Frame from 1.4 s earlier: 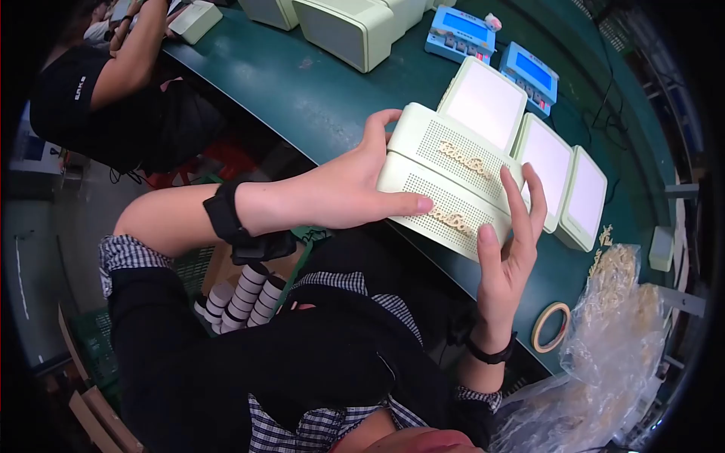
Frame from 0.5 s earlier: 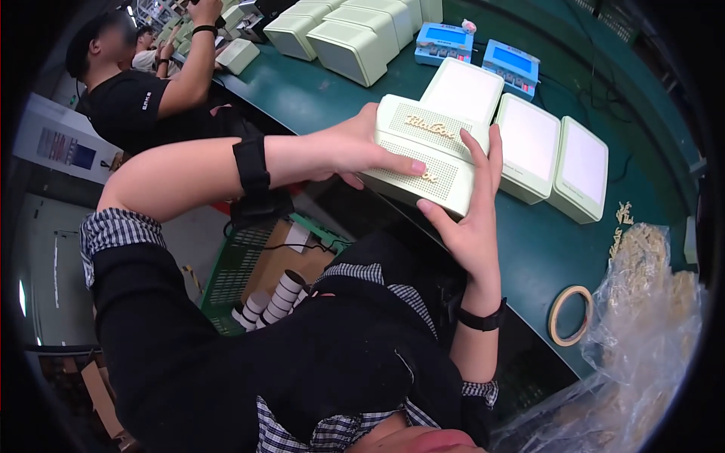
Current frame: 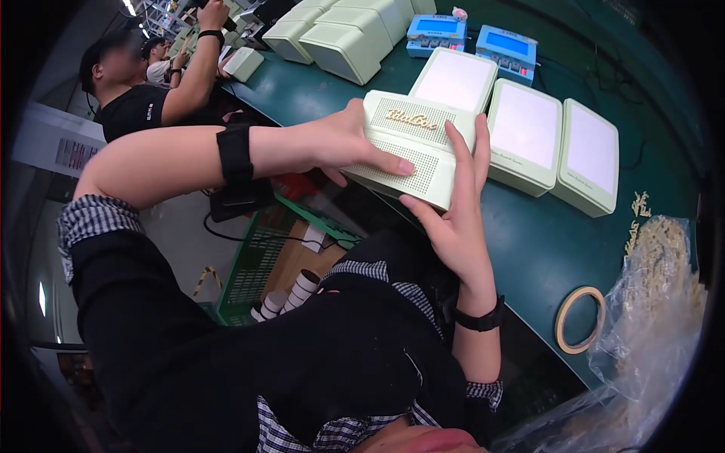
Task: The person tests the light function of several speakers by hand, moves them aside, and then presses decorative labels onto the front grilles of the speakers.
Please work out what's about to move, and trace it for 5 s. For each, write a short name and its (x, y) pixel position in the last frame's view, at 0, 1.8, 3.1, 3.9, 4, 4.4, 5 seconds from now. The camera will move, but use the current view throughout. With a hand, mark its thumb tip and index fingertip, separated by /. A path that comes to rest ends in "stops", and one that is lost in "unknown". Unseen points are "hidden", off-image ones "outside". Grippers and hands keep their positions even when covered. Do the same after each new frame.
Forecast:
pale green light-panel speaker: (417, 120) (426, 135) (378, 163) (374, 164) (379, 167) stops
pale green light-panel speaker: (402, 168) (370, 192) (547, 246) (533, 242) (532, 246) (522, 247) (521, 246)
left hand: (411, 171)/(372, 116) (415, 116)/(413, 106) (345, 186)/(376, 139) (349, 192)/(396, 138) (353, 189)/(398, 133) (358, 187)/(396, 132) (359, 184)/(396, 131)
right hand: (407, 192)/(449, 120) (383, 221)/(379, 200) (511, 272)/(576, 244) (502, 286)/(572, 231) (502, 291)/(573, 237) (494, 289)/(563, 232) unknown

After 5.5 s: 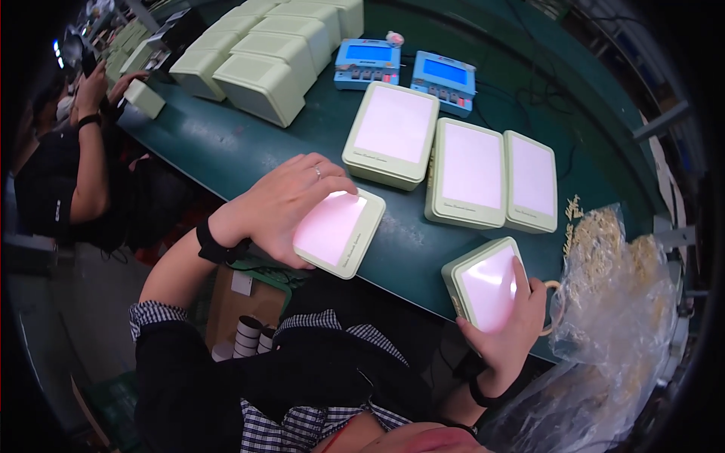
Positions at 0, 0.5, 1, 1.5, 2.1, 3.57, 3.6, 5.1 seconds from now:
pale green light-panel speaker: (338, 230) (325, 220) (325, 220) (325, 220) (325, 220) (364, 153) (364, 153) (337, 152)
pale green light-panel speaker: (392, 134) (399, 136) (385, 129) (384, 118) (420, 259) (507, 289) (507, 287) (544, 325)
left hand: (316, 254)/(352, 193) (394, 180)/(410, 103) (353, 175)/(385, 107) (385, 116)/(375, 98) (366, 376)/(393, 214) (374, 240)/(370, 189) (375, 241)/(371, 190) (416, 264)/(446, 198)
right hand: (465, 321)/(522, 263) (460, 318)/(514, 261) (460, 310)/(495, 261) (443, 313)/(473, 266) (398, 329)/(402, 235) (503, 368)/(516, 285) (502, 367)/(514, 290) (556, 358)/(562, 281)

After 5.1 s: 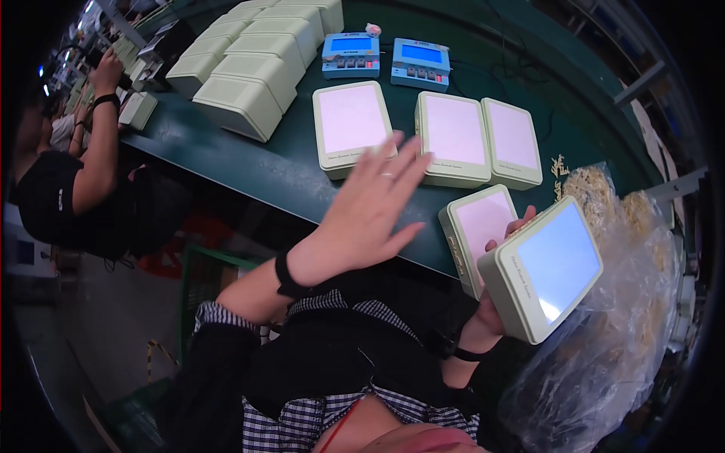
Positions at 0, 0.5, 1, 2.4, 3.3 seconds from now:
pale green light-panel speaker: (544, 270) (534, 259) (534, 258) (544, 260) (545, 261)
pale green light-panel speaker: (453, 138) (414, 156) (380, 165) (376, 181) (376, 179)
left hand: (411, 224)/(430, 156) (377, 192)/(408, 170) (373, 209)/(383, 154) (381, 226)/(380, 177) (380, 228)/(364, 185)
right hand: (562, 300)/(554, 225) (561, 286)/(536, 223) (561, 289)/(539, 223) (564, 277)/(539, 221) (563, 278)/(536, 224)

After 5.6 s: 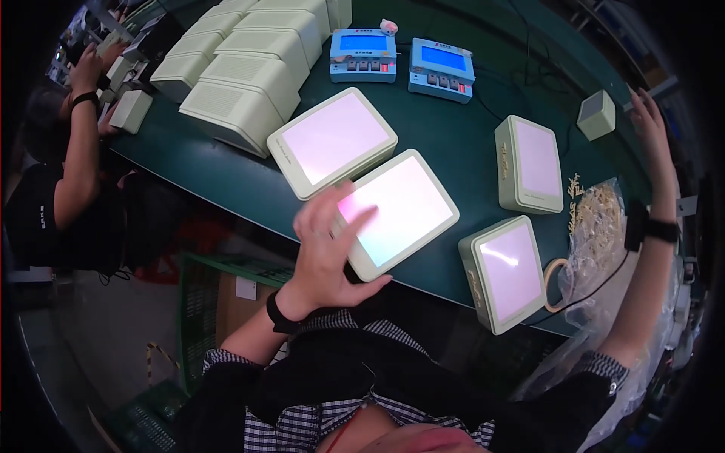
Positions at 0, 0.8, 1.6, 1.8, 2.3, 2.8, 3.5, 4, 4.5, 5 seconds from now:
pale green light-panel speaker: (332, 142) (332, 142) (317, 139) (325, 130) stops
pale green light-panel speaker: (394, 214) (436, 259) (558, 319) (567, 323) (556, 319) (540, 317) (544, 290) (548, 283) (549, 288) (523, 283)
pale green light-panel speaker: (529, 164) (529, 164) (529, 164) (529, 164) (520, 147) (462, 153) (353, 229) (348, 221) (348, 224) (342, 219)
left hand: (374, 270)/(375, 225) (395, 337)/(407, 244) (341, 180)/(327, 128) (367, 176)/(359, 120) (542, 210)/(558, 174) (444, 203)/(480, 154) (359, 267)/(371, 236) (359, 261)/(372, 233) (364, 262)/(374, 233) (328, 270)/(359, 230)
right hand: (654, 109)/(639, 101) (456, 306)/(438, 250) (579, 324)/(564, 271) (582, 325)/(573, 276) (577, 308)/(553, 277) (536, 359)/(559, 313) (529, 330)/(552, 280) (539, 323)/(559, 275) (539, 326)/(566, 279) (520, 325)/(530, 281)

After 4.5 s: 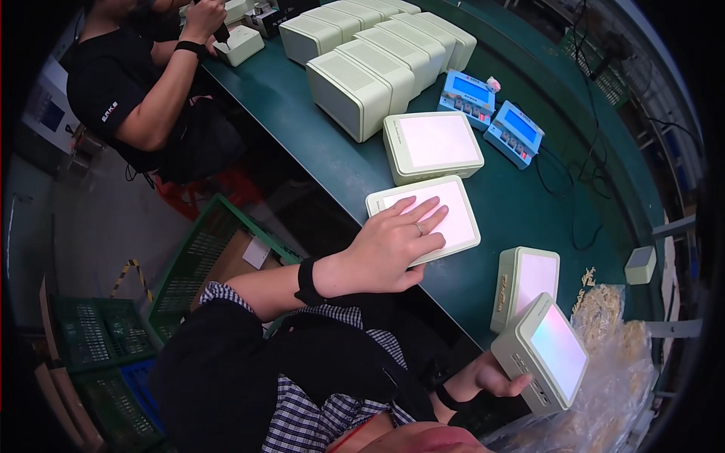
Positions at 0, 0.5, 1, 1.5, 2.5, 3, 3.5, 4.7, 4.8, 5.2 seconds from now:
pale green light-panel speaker: (433, 145) (433, 145) (433, 145) (433, 145) (433, 145) (433, 145) (436, 141) (513, 218) stops
pale green light-panel speaker: (542, 354) (518, 347) (585, 343) (633, 234) (641, 245) stops
pale green light-panel speaker: (425, 221) (429, 217) (433, 222) (439, 214) (440, 213) (478, 280) (533, 326) (592, 253) (594, 275) (568, 325)
left hand: (415, 261)/(437, 240) (383, 253)/(427, 231) (381, 251)/(434, 232) (387, 260)/(433, 242) (402, 265)/(429, 205) (440, 320)/(476, 249) (428, 192)/(442, 131) (501, 191)/(509, 137) (450, 105)/(430, 47) (388, 124)/(392, 76)
right hand: (530, 374)/(559, 348) (509, 374)/(527, 344) (606, 370)/(607, 335) (652, 227)/(643, 220) (639, 339)/(642, 282) (480, 329)/(482, 278) (538, 367)/(553, 315) (618, 269)/(608, 234) (614, 296)/(607, 255) (577, 352)/(583, 298)

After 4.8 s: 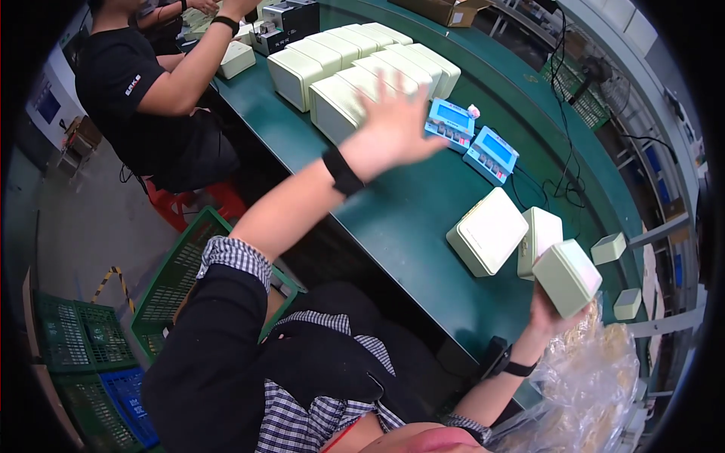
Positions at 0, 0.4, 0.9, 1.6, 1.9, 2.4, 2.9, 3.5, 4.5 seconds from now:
pale green light-panel speaker: (568, 277) (546, 324) (525, 333) (565, 334) (621, 260) (604, 241) stops
pair of pale green speakers: (346, 108) (358, 120) (385, 167) (408, 212) (411, 211) (380, 225) (409, 215) (418, 206) (416, 209)
clear plastic bag of gold labels: (589, 374) (589, 374) (589, 374) (589, 374) (589, 374) (589, 374) (589, 374) (603, 352) (591, 376)
left hand: (434, 131)/(419, 80) (378, 147)/(385, 104) (357, 214)/(393, 173) (366, 223)/(426, 207) (375, 223)/(427, 205) (360, 233)/(400, 214) (379, 226)/(428, 206) (380, 219)/(433, 195) (377, 217)/(432, 194)
right hand: (589, 295)/(579, 260) (558, 349)/(559, 301) (536, 360)/(540, 318) (576, 370)/(581, 331) (635, 258)/(629, 253) (619, 230)/(612, 232) (568, 281)/(576, 267) (548, 332)/(556, 319) (576, 371)/(561, 383)

